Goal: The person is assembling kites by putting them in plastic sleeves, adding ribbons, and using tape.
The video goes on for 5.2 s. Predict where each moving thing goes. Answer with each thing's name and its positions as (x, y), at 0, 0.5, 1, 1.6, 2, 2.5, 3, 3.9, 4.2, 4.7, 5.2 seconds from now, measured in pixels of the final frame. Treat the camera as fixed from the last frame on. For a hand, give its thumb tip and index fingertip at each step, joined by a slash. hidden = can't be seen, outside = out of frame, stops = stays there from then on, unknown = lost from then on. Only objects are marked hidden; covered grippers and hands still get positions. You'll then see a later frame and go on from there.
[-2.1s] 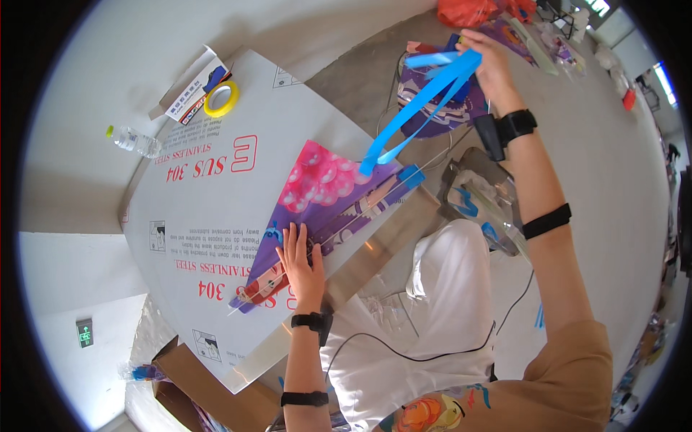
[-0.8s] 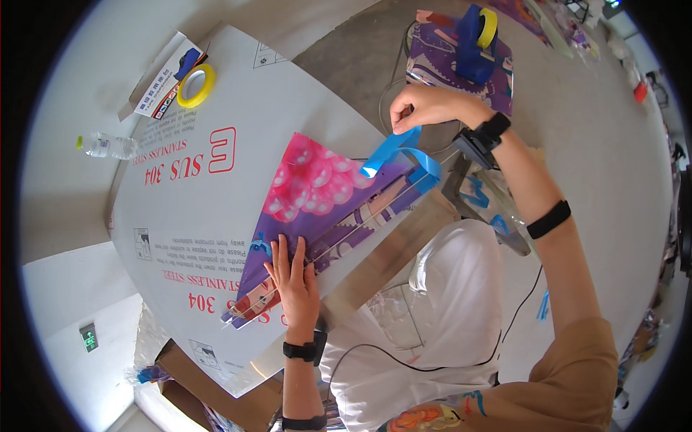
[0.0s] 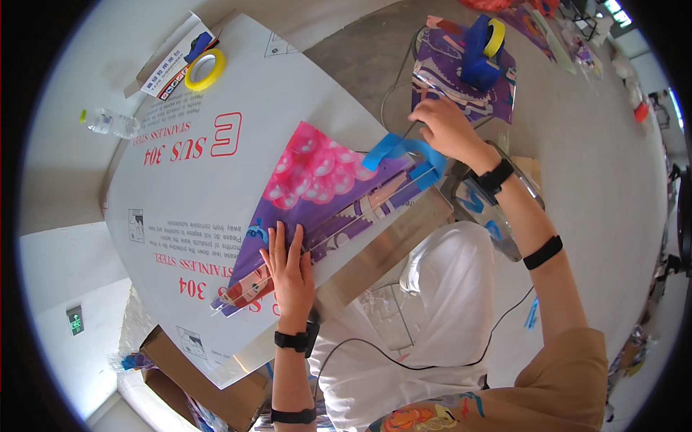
blue ribbon tails: (398, 145) (388, 146) (384, 150) (400, 138) (389, 150) (384, 152) (399, 126) (383, 85) (273, 225) (286, 232) (289, 234)
right hand: (419, 128)/(414, 121) (421, 147)/(412, 143) (410, 130)/(401, 121) (418, 128)/(409, 125) (434, 125)/(421, 117) (425, 167)/(400, 164) (412, 103)/(404, 90) (292, 113)/(282, 115) (204, 277)/(205, 274) (322, 237)/(304, 223) (356, 217)/(347, 215)

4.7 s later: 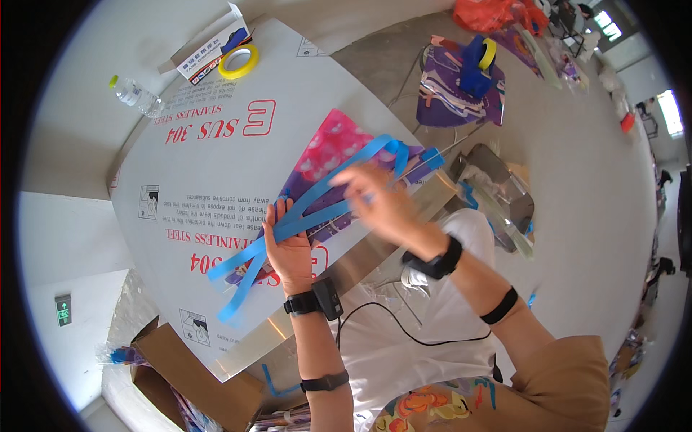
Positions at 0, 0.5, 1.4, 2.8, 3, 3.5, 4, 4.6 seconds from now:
blue ribbon tails: (308, 211) (316, 206) (310, 203) (297, 223) (293, 222) (343, 175) (347, 160) (338, 179)
left hand: (263, 224)/(272, 203) (259, 228)/(272, 212) (258, 232)/(272, 213) (261, 228)/(271, 221) (258, 222)/(265, 217) (315, 205)/(296, 184) (307, 196)/(301, 204) (293, 208)/(285, 204)
right hand: (352, 202)/(339, 187) (377, 194)/(371, 189) (300, 186)/(290, 174) (313, 224)/(284, 194) (300, 222)/(282, 202) (279, 188)/(273, 182) (378, 104)/(370, 118) (380, 139)/(383, 135)

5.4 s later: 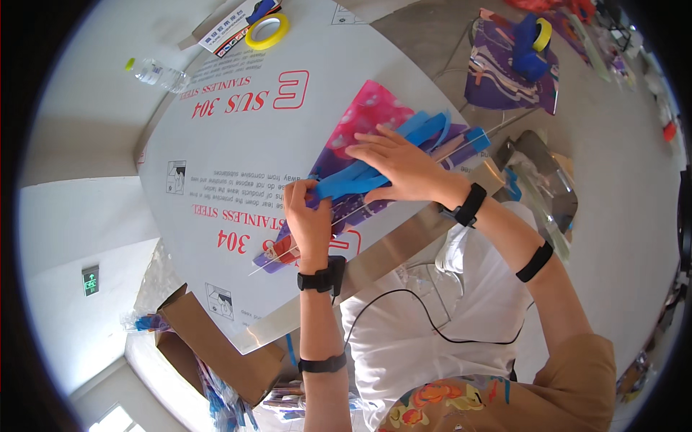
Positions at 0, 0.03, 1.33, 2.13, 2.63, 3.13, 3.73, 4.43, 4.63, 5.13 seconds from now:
purple and pink printed kite: (355, 167) (355, 167) (355, 167) (355, 167) (358, 170) (362, 167) (366, 199) outside outside outside
left hand: (323, 194)/(315, 187) (324, 195)/(317, 187) (325, 202)/(315, 188) (343, 217)/(339, 188) (326, 199)/(323, 202) (355, 202)/(350, 182) (379, 256)/(364, 232) outside/(354, 424) outside outside
right hand: (370, 195)/(352, 152) (365, 197)/(345, 155) (385, 171)/(369, 162) (403, 189)/(392, 156) (416, 158)/(409, 153) (407, 144)/(407, 130) (442, 186)/(431, 171) (489, 413)/(549, 421) (455, 422)/outside (493, 396)/(493, 390)

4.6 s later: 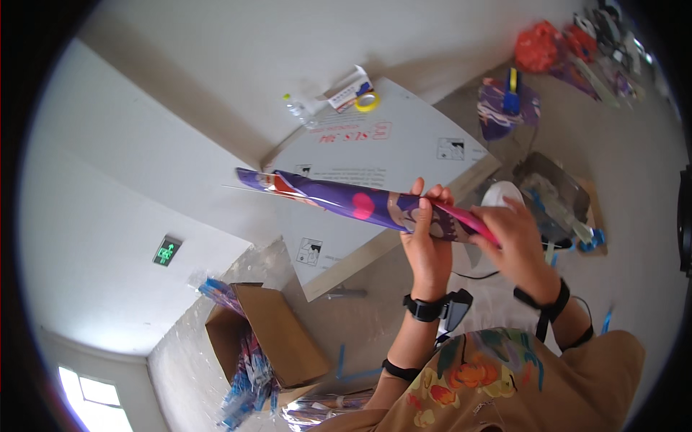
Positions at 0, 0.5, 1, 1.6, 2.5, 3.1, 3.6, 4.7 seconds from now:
purple and pink printed kite: (384, 210) (432, 184) (430, 197) (439, 209) (618, 218) (573, 179) (588, 246) (603, 214)
left hand: (423, 201)/(416, 180) (344, 207)/(360, 174) (364, 184)/(353, 177) (353, 187)/(382, 167) (497, 171)/(493, 163) (534, 184)/(535, 184) (516, 214)/(514, 217) (423, 108)/(418, 110)
right hand: (476, 244)/(480, 196) (511, 253)/(508, 248) (529, 277)/(519, 273) (517, 262)/(519, 260) (605, 248)/(603, 247) (567, 217)/(567, 218) (573, 276)/(574, 278) (585, 267)/(587, 267)

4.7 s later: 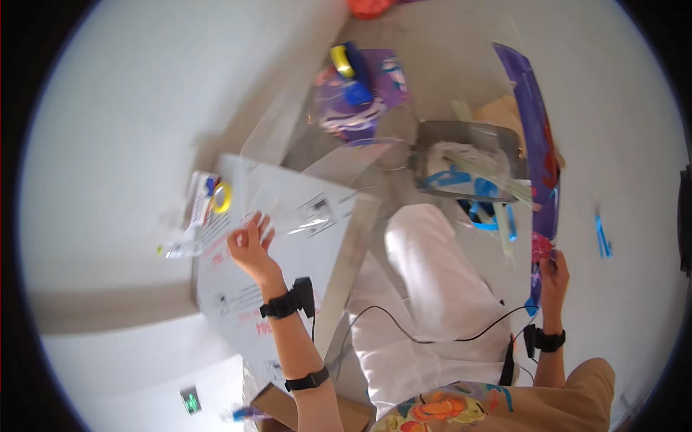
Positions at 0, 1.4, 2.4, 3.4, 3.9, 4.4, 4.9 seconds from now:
purple and pink printed kite: (544, 178) (423, 245) (412, 311) (466, 329) (457, 321) (428, 323) (407, 338)
clear plastic sleeve: (287, 211) (317, 315) (283, 356) (303, 338) (289, 341) (278, 331) (266, 335)
left hand: (249, 222)/(247, 230) (356, 263)/(329, 256) (317, 385)/(311, 381) (329, 358)/(309, 344) (331, 365)/(303, 353) (333, 354)/(317, 344) (313, 353)/(312, 351)
right hand: (543, 258)/(544, 255) (506, 289)/(509, 276) (491, 313)/(489, 311) (538, 352)/(532, 344) (528, 358)/(516, 349) (498, 364)/(493, 358) (484, 373)/(475, 374)

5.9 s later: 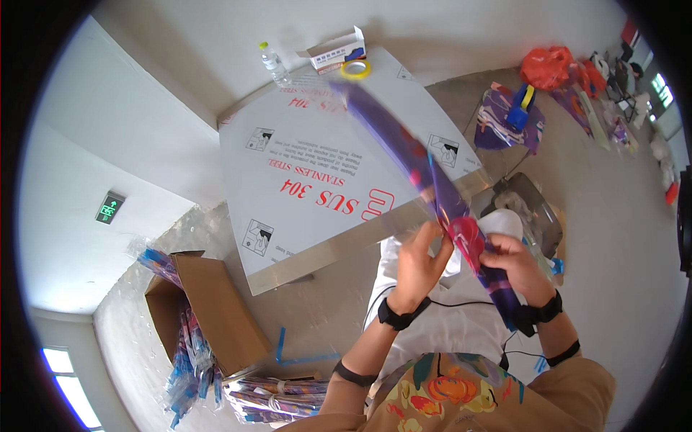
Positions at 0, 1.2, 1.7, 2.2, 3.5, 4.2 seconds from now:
purple and pink printed kite: (438, 194) (412, 193) (411, 200) (407, 181) (404, 170) (408, 167)
clear plastic sleeve: (378, 130) (375, 137) (381, 156) (399, 169) (404, 177) (408, 175)
left hand: (448, 239)/(443, 231) (426, 219)/(425, 212) (415, 223)/(423, 219) (415, 239)/(418, 235) (384, 266)/(380, 251) (426, 272)/(422, 269)
right hand: (482, 255)/(474, 250) (431, 212)/(427, 215) (456, 262)/(452, 258) (442, 286)/(437, 283) (422, 258)/(421, 264) (427, 261)/(429, 252)

